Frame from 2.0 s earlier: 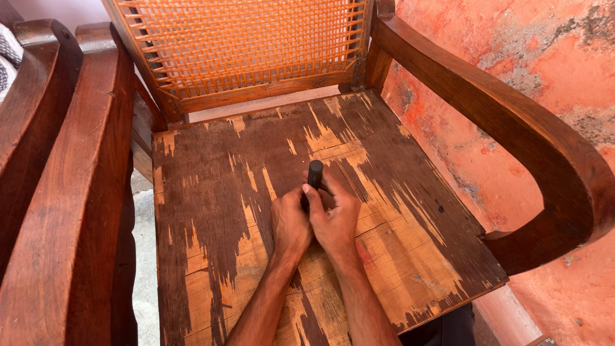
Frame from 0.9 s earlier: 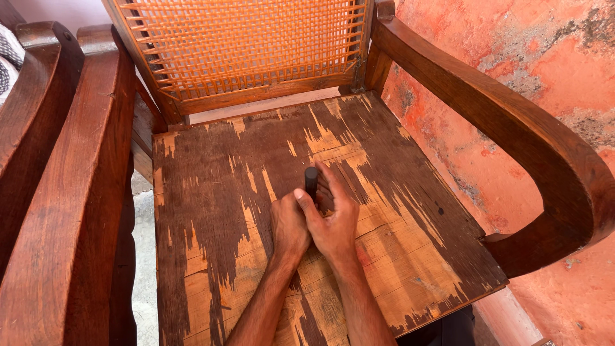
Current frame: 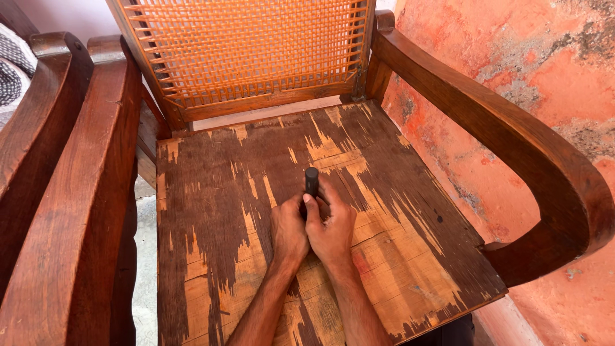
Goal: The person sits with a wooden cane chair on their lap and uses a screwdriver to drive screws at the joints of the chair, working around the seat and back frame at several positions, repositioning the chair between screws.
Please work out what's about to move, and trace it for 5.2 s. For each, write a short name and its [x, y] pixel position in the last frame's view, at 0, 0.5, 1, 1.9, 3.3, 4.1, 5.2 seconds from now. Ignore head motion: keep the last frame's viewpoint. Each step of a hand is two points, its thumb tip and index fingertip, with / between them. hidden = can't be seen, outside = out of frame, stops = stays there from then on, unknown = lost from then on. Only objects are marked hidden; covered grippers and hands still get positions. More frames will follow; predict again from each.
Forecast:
black-handled screwdriver: [311, 185] [310, 189] [314, 186] [310, 186] [445, 153] [443, 164] [451, 175]
left hand: [307, 200]/[312, 204] [304, 201]/[309, 203] [306, 200]/[313, 203] [307, 202]/[312, 201] [430, 179]/[436, 169] [432, 176]/[437, 166] [435, 179]/[443, 169]
right hand: [308, 197]/[315, 173] [307, 200]/[316, 171] [304, 198]/[315, 175] [311, 202]/[318, 172] [450, 172]/[452, 147] [439, 172]/[452, 157] [434, 175]/[451, 179]

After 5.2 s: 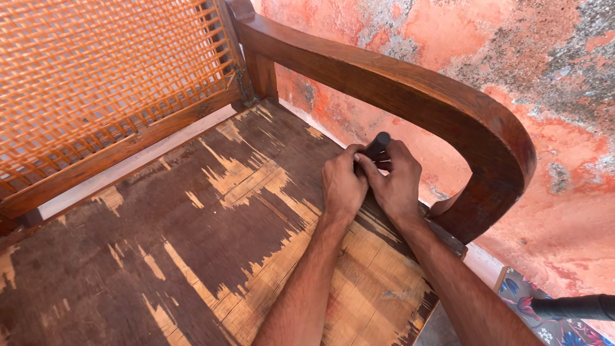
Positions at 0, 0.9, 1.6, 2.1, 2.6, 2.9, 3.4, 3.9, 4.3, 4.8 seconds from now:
black-handled screwdriver: [374, 150] [373, 126] [366, 116] [368, 108] [384, 107] [365, 109] stops
left hand: [361, 160]/[364, 146] [366, 148]/[366, 140] [363, 145]/[367, 135] [359, 143]/[368, 127] [360, 142]/[367, 129] [350, 140]/[359, 124] [353, 143]/[363, 128] [357, 139]/[364, 130] stops
right hand: [358, 156]/[375, 153] [364, 142]/[379, 131] [361, 137]/[370, 118] [365, 129]/[375, 113] [362, 124]/[379, 119] [361, 127]/[366, 109] [359, 124]/[368, 109] [356, 124]/[363, 114] [359, 129]/[369, 111] [365, 128]/[370, 107]

